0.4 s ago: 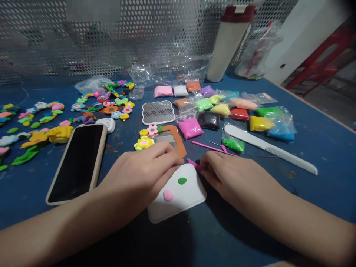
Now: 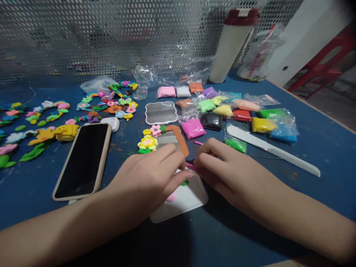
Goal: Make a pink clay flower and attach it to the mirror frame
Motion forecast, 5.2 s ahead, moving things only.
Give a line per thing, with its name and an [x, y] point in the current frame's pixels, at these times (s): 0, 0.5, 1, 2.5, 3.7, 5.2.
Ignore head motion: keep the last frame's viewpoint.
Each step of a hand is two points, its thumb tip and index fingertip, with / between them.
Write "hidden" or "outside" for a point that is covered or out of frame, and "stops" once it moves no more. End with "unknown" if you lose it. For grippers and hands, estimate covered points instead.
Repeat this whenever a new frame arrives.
pink plastic clay knife: [192, 168] [196, 174] [191, 177] [189, 175] [190, 170] [187, 171]
small green clay leaf: [185, 183] [185, 183] [185, 183] [185, 183] [180, 180] [179, 179]
left hand: [190, 171]/[179, 170] [172, 166]/[162, 183] [171, 176]/[163, 194] [173, 173]/[168, 183] [177, 181]/[176, 182] [176, 180]/[178, 179]
right hand: [203, 168]/[201, 177] [203, 175]/[203, 182] [198, 177]/[196, 184] [201, 172]/[196, 181] [213, 172]/[201, 174] [209, 177]/[201, 183]

